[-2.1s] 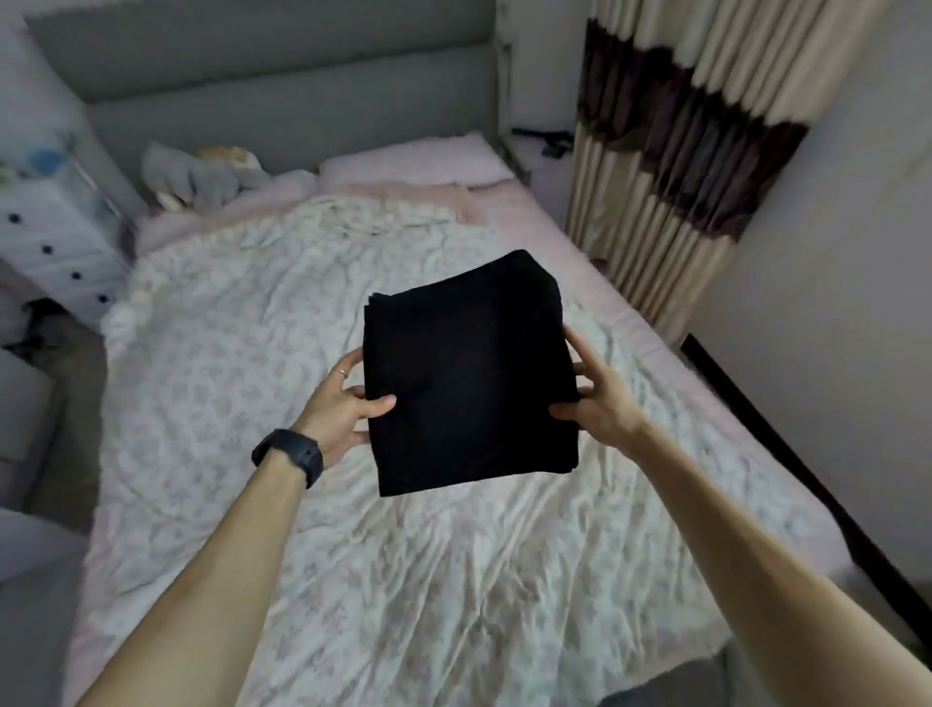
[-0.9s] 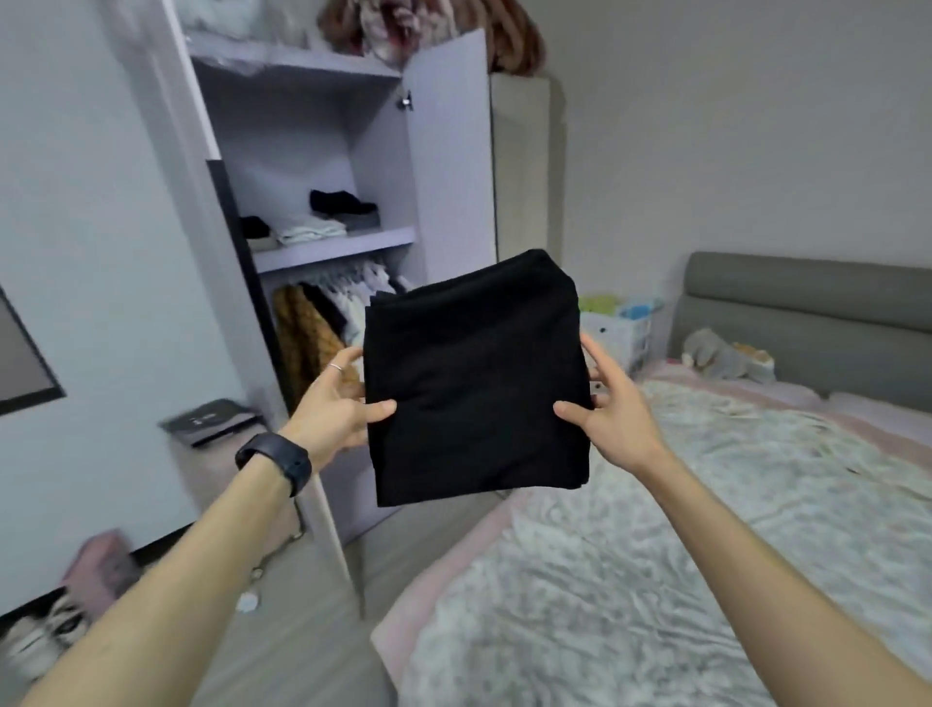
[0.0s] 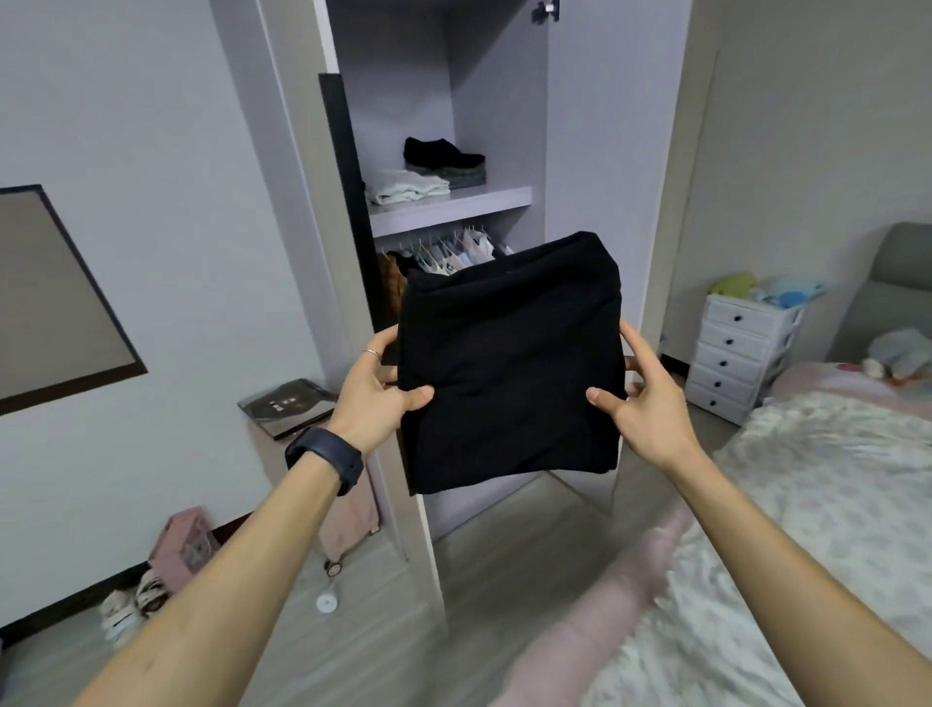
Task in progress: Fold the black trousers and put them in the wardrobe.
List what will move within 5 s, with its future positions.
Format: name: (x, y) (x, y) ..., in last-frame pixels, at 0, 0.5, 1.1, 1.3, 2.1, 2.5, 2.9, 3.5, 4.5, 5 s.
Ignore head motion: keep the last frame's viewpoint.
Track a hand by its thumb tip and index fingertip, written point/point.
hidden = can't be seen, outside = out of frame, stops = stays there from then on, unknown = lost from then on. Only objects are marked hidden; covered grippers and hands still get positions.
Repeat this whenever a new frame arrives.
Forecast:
folded black trousers: (510, 364) (529, 376) (539, 377) (546, 351) (468, 182) (429, 140) (398, 145) (386, 175) (387, 170) (384, 187)
left hand: (430, 388)/(408, 327) (473, 374)/(470, 336) (491, 371)/(490, 345) (506, 348)/(504, 327) (441, 190)/(430, 170) (402, 138)/(386, 121) (373, 134)/(358, 123) (360, 154)/(346, 151) (390, 170)/(376, 164) (381, 165)/(362, 160)
right hand: (594, 387)/(618, 316) (577, 395)/(597, 346) (580, 390)/(595, 351) (584, 362)/(593, 326) (502, 189)/(507, 159) (462, 139)/(463, 116) (429, 139)/(428, 125) (410, 146)/(413, 144) (401, 171)/(400, 170) (382, 156)/(381, 155)

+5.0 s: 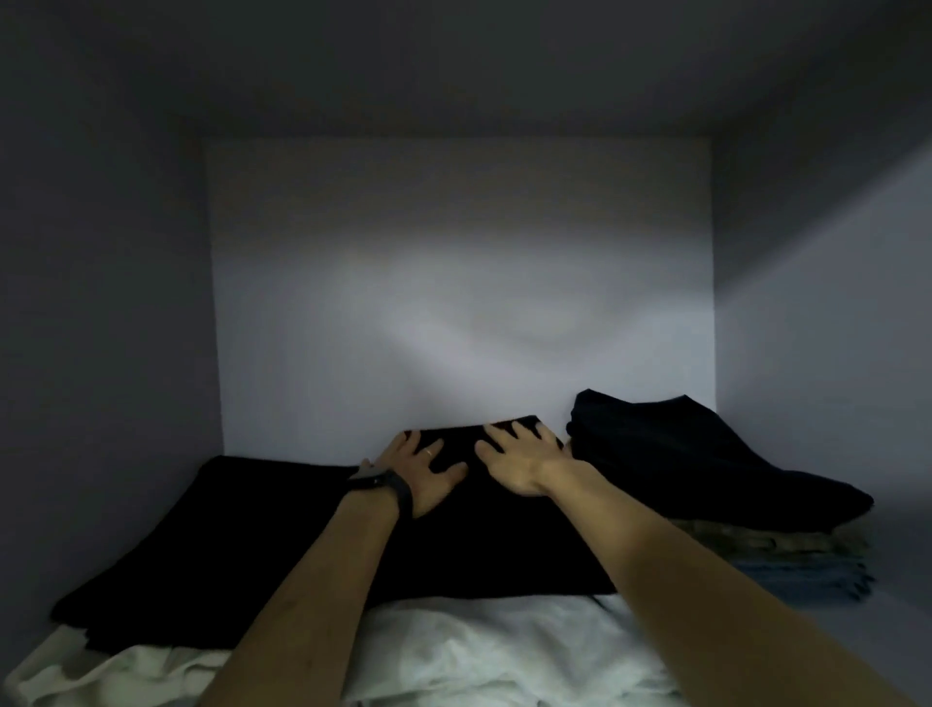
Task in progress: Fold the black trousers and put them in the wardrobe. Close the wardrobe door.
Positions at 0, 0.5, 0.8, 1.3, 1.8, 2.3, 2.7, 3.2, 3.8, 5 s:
folded black trousers: (478, 510) (472, 499) (471, 487) (520, 518) stops
left hand: (470, 463)/(437, 435) (460, 460)/(429, 442) (445, 502)/(433, 469) outside/(750, 705) unknown
right hand: (477, 439)/(489, 425) (481, 455)/(502, 445) (485, 507)/(495, 479) outside unknown

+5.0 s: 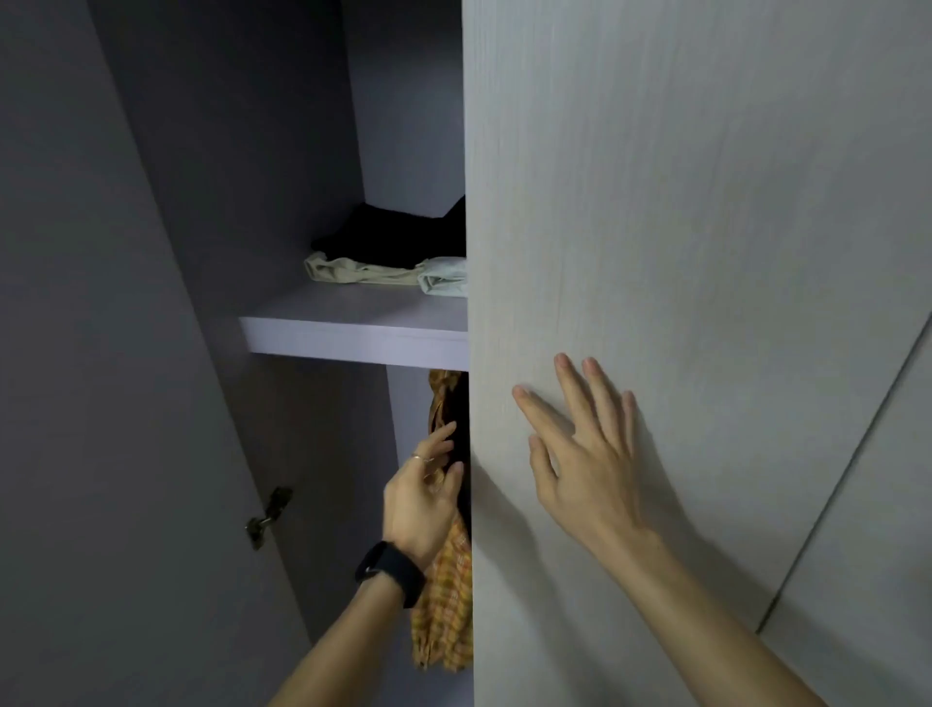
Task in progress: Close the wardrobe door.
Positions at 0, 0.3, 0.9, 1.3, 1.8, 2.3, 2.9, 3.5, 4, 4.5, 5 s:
plain wardrobe door: (655, 328) (641, 346) stops
wardrobe door with long black handle: (102, 408) (102, 408) (102, 408) (102, 408) outside outside (259, 464) (315, 382) (334, 360) (331, 318) (327, 317)
left hand: (456, 466)/(453, 428) (327, 546)/(330, 513) outside outside outside outside (308, 599)/(286, 591) (444, 482)/(427, 490) (458, 460)/(451, 463) (464, 447)/(455, 451) (463, 443)/(450, 445)
right hand: (538, 437)/(527, 387) (440, 500)/(427, 460) (35, 696)/outside outside outside outside (277, 488)/(280, 406) (417, 353)/(440, 291) (448, 328)/(455, 298) (454, 316)/(470, 293) (449, 316)/(480, 284)

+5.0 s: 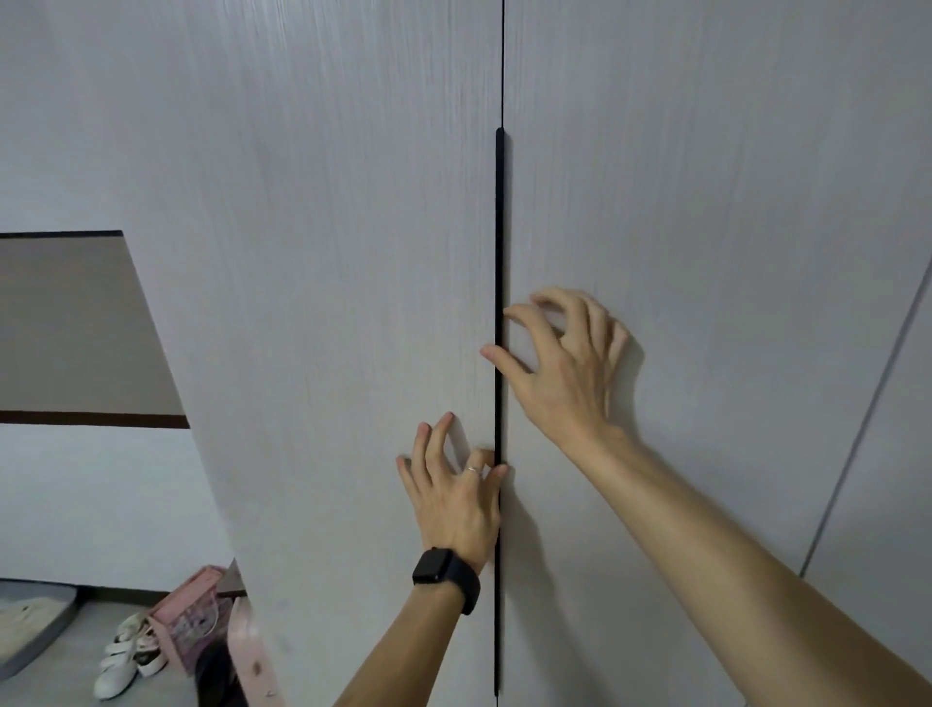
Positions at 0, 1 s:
wardrobe door with long black handle: (332, 350) (325, 322)
left hand: (497, 467)/(484, 471) (470, 296)/(450, 236)
right hand: (489, 340)/(516, 308) (564, 334)/(584, 274)

